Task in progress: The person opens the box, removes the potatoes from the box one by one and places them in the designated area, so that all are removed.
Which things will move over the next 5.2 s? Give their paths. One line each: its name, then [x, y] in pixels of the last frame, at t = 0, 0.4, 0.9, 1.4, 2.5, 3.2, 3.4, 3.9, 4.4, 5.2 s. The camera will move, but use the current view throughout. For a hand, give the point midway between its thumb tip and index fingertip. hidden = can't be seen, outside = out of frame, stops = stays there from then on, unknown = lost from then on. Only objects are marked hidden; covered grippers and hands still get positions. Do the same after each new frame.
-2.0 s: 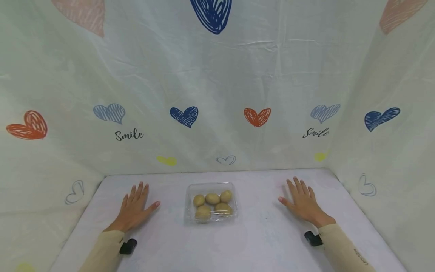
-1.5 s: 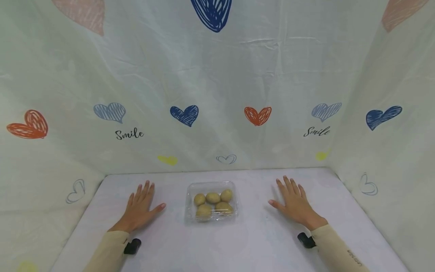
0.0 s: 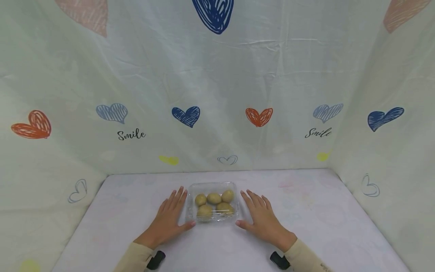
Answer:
left hand: [188, 208] [192, 208] [194, 208] [195, 207] [197, 210] stops
right hand: [237, 209] [230, 209] [228, 208] stops

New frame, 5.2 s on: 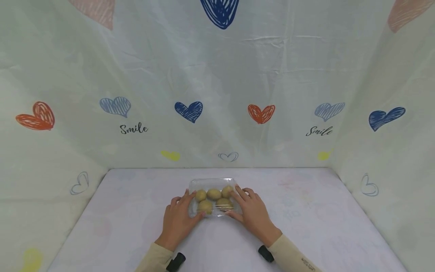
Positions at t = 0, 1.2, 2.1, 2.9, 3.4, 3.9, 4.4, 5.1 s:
left hand: [197, 206] [194, 205] [189, 204] stops
right hand: [226, 205] [227, 205] [228, 204] [231, 200] [231, 193] [232, 185] [233, 180] [235, 173]

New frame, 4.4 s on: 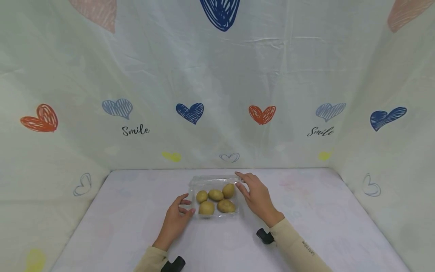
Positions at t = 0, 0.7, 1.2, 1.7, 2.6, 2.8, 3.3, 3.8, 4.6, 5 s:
right hand: [234, 181] [236, 174] [237, 171] [235, 169] [236, 170] [237, 172] [234, 181] [226, 193] [221, 203] [221, 206]

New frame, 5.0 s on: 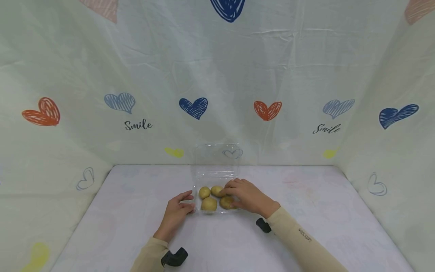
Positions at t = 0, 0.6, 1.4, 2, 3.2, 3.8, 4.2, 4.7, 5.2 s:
oblong yellow-brown potato: [228, 202] [228, 202] [227, 204] [226, 203] [228, 197] [236, 193] [246, 190] [257, 188] [261, 193]
right hand: [224, 203] [224, 206] [221, 206] [220, 205] [223, 200] [233, 197] [242, 192] [254, 191] [257, 195]

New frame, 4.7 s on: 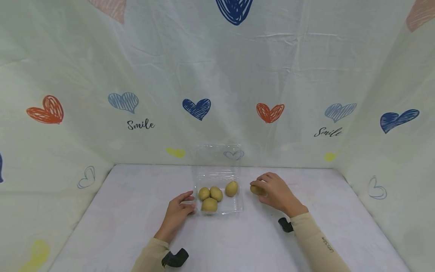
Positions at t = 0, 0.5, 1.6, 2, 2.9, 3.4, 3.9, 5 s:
right hand: [255, 192] [258, 196] [260, 196] [260, 192] [261, 189] [245, 190] [231, 193] [229, 194]

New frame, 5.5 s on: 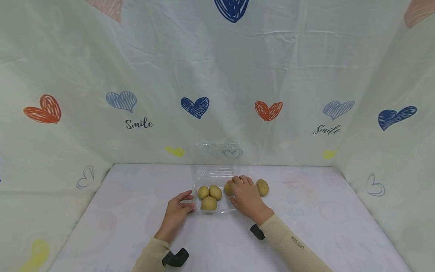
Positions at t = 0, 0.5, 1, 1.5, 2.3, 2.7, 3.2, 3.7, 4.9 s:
oval yellow potato: [230, 188] [230, 190] [230, 195] [230, 200] [229, 199] [229, 199] [228, 196] [237, 190] [276, 190]
right hand: [228, 193] [231, 193] [228, 198] [227, 203] [224, 202] [225, 201] [223, 197] [233, 193] [273, 191]

